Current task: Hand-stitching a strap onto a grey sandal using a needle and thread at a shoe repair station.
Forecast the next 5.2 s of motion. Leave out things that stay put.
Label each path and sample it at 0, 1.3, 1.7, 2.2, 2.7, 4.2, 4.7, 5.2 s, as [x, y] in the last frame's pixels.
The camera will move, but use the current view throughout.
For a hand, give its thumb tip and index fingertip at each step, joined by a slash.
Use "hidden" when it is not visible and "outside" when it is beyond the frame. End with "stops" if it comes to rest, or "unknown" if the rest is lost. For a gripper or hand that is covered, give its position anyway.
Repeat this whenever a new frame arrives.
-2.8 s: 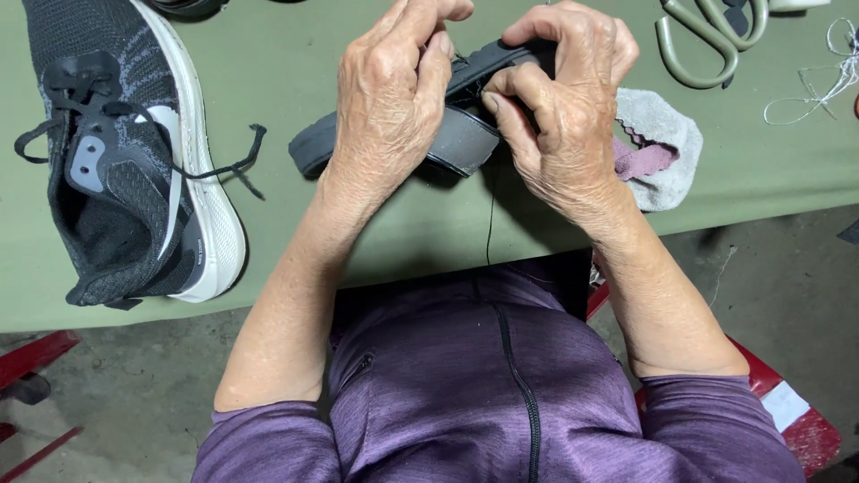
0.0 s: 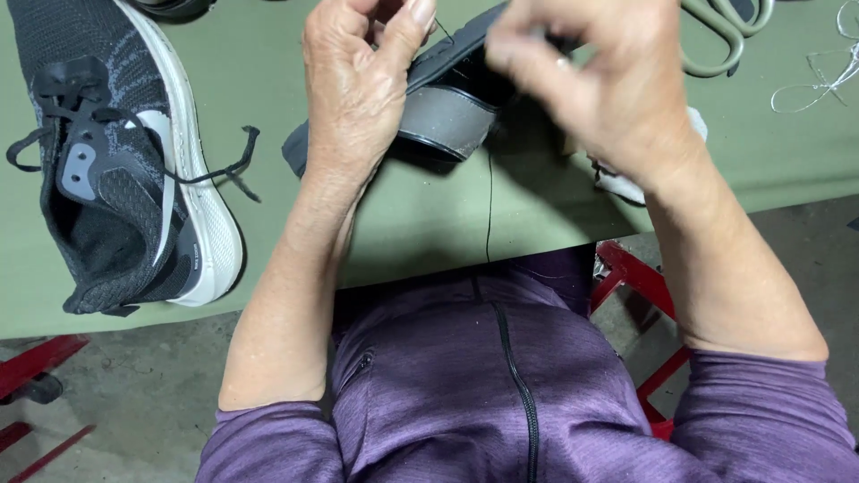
grey sandal with black sole: [432, 97] [444, 104] [442, 101] [439, 88] [448, 86] [456, 84] [449, 75] [443, 81]
black thread: [490, 201] [490, 208] [492, 210] [492, 208] [493, 206] [576, 209] [566, 189] [562, 203]
left hand: [429, 2]/[422, 34] outside/[439, 45] outside/[428, 20] [432, 72]/outside [445, 64]/outside [446, 54]/[465, 13] [428, 17]/[430, 27] [422, 29]/[423, 35]
right hand: [476, 59]/[500, 62] [571, 32]/[559, 64] [491, 67]/[500, 68] [478, 56]/[493, 64] [500, 69]/[509, 80] [503, 44]/[491, 64] [525, 29]/[529, 44] [485, 26]/[505, 54]

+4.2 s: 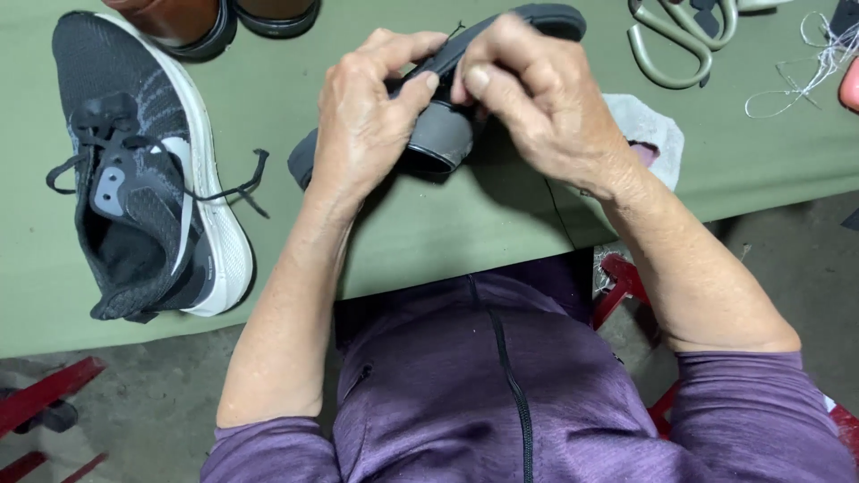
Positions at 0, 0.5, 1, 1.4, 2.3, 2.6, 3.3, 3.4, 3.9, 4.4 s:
grey sandal with black sole: [440, 99] [435, 93] [430, 99] [438, 94] [430, 98] [433, 95] [438, 94] [436, 96] [450, 129] [460, 127]
black thread: [553, 204] [546, 189] [544, 202] [552, 204] [558, 214] [556, 200] [565, 211] [562, 209] [568, 247] [564, 232]
left hand: [431, 74]/[447, 40] [413, 44]/[415, 52] [409, 54]/[410, 59] [411, 95]/[415, 33] [412, 80]/[406, 26] [413, 82]/[432, 1] [422, 63]/[423, 66] [413, 62]/[410, 72] [445, 96]/[447, 96] [422, 80]/[436, 78]
right hand: [476, 62]/[468, 80] [498, 50]/[502, 62] [466, 50]/[485, 73] [474, 62]/[479, 63] [444, 87]/[474, 72] [458, 74]/[470, 80] [453, 94]/[476, 80] [444, 95]/[466, 78] [466, 107]/[487, 111] [476, 108]/[505, 102]

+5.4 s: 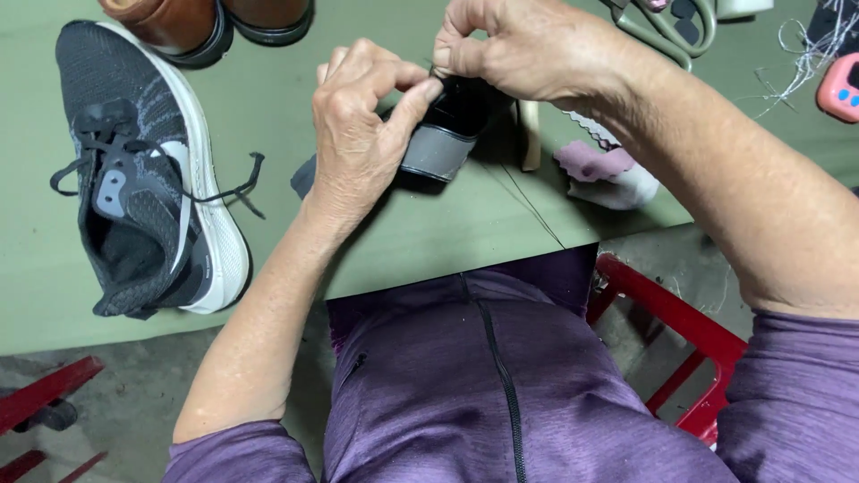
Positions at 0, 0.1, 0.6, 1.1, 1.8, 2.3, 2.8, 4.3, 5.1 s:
grey sandal with black sole: [435, 118] [433, 116] [419, 91] [410, 95] [433, 110] [432, 97] [434, 91] [441, 103] [442, 105]
wooden-handled stitching awl: [529, 118] [529, 118] [529, 118] [529, 118] [529, 118] [529, 118] [529, 118] [479, 98] [479, 96]
black thread: [526, 201] [526, 199] [538, 200] [527, 185] [536, 201] [394, 45] [382, 93] [529, 188] [529, 188]
left hand: [432, 79]/[423, 89] [430, 79]/[422, 87] [408, 14]/[394, 38] outside [411, 58]/[403, 70] [390, 62]/[391, 74] [357, 72]/[366, 73] [422, 107]/[405, 150] [410, 99]/[399, 103]
right hand: [446, 63]/[444, 77] [435, 49]/[436, 58] [442, 41]/[438, 32] [402, 42]/[417, 44] outside/[432, 26] [447, 98]/[446, 63] [413, 155]/[432, 91] [509, 128]/[489, 106] [505, 125]/[488, 103]

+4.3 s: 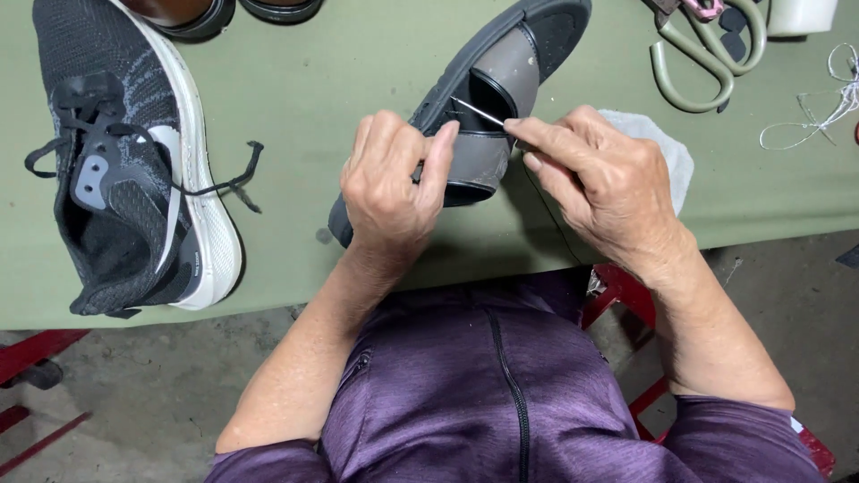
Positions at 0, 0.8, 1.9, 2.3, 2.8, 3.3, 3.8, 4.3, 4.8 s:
wooden-handled stitching awl: [510, 127] [510, 122] [505, 125] [506, 130] [503, 131] [498, 124] [489, 119] [499, 122] [488, 113]
left hand: [443, 124]/[420, 168] [428, 108]/[416, 111] [430, 110]/[415, 119] [432, 114]/[421, 122] [439, 115]/[428, 137] [432, 107]/[417, 146] [424, 103]/[407, 145] stops
right hand: [534, 150]/[515, 125] [529, 144]/[513, 119] [529, 145]/[513, 119] [525, 144]/[509, 120] [519, 133]/[502, 117] [510, 129]/[496, 112] [504, 124]/[487, 106] [504, 119]/[486, 106] [496, 118]/[480, 99]

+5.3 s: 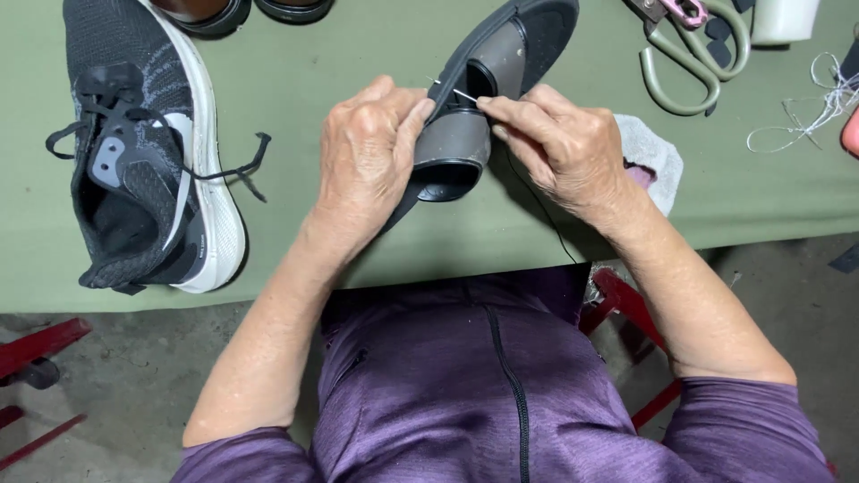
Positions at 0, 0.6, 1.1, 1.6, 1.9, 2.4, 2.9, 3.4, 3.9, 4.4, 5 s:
grey sandal with black sole: [456, 113] [458, 126] [460, 126] [461, 125] [463, 128] [472, 130] [464, 128] [473, 124] stops
wooden-handled stitching awl: [489, 107] [491, 117] [496, 118] [493, 116] [494, 120] [498, 119] [497, 120] [497, 123] [494, 127] [494, 133] [493, 152]
black thread: [542, 209] [422, 92] [429, 75] [429, 82] [432, 90] [432, 86] [433, 81] [445, 85] [449, 86] [449, 88] hidden
left hand: [424, 99]/[425, 106] [410, 83]/[409, 100] [443, 63]/[432, 61] [425, 87]/[422, 86] [424, 98]/[418, 110] [454, 84]/[441, 115] [441, 75]/[433, 76] [422, 91]/[427, 104] [412, 109]/[431, 125] [446, 129]/[454, 121] [463, 108]/[458, 109]
right hand: [500, 118]/[486, 99] [499, 126]/[488, 106] [503, 128]/[492, 106] [502, 129]/[492, 107] [502, 130]/[493, 108] [506, 132]/[497, 110] [509, 128]/[497, 109] [503, 136]/[497, 115] [500, 141]/[495, 121] [496, 147]/[498, 116] [492, 163]/[487, 128]

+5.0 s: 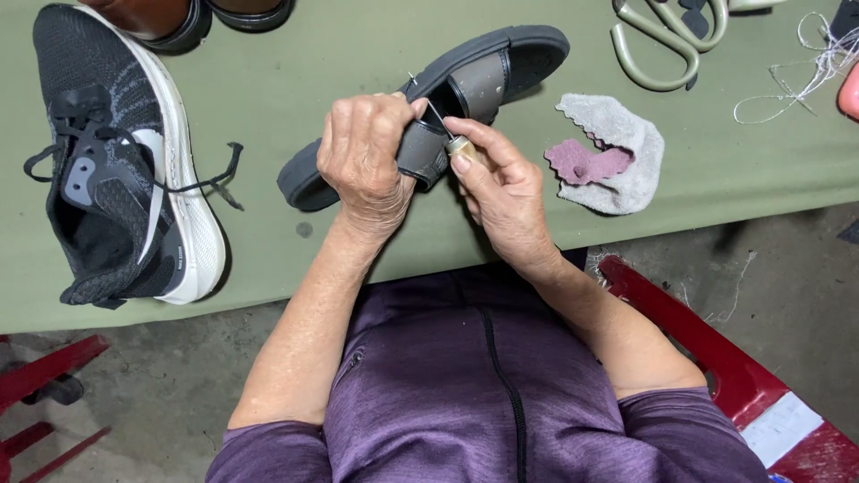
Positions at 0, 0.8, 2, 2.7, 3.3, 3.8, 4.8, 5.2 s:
wooden-handled stitching awl: [458, 145] [453, 152] [458, 155] [452, 148] [461, 150] [461, 152] [461, 155] [464, 163]
left hand: [412, 103]/[409, 104] [414, 92]/[405, 87] [409, 84]/[404, 83] [394, 94]/[401, 87] [399, 96]/[404, 93] [395, 98]/[403, 95] [401, 98]/[401, 99] [402, 100]/[403, 101]
right hand: [457, 156]/[450, 121] [464, 157]/[449, 132] [464, 161]/[453, 135] [452, 154]/[439, 92] [460, 150]/[437, 97] [456, 157]/[440, 101] stops

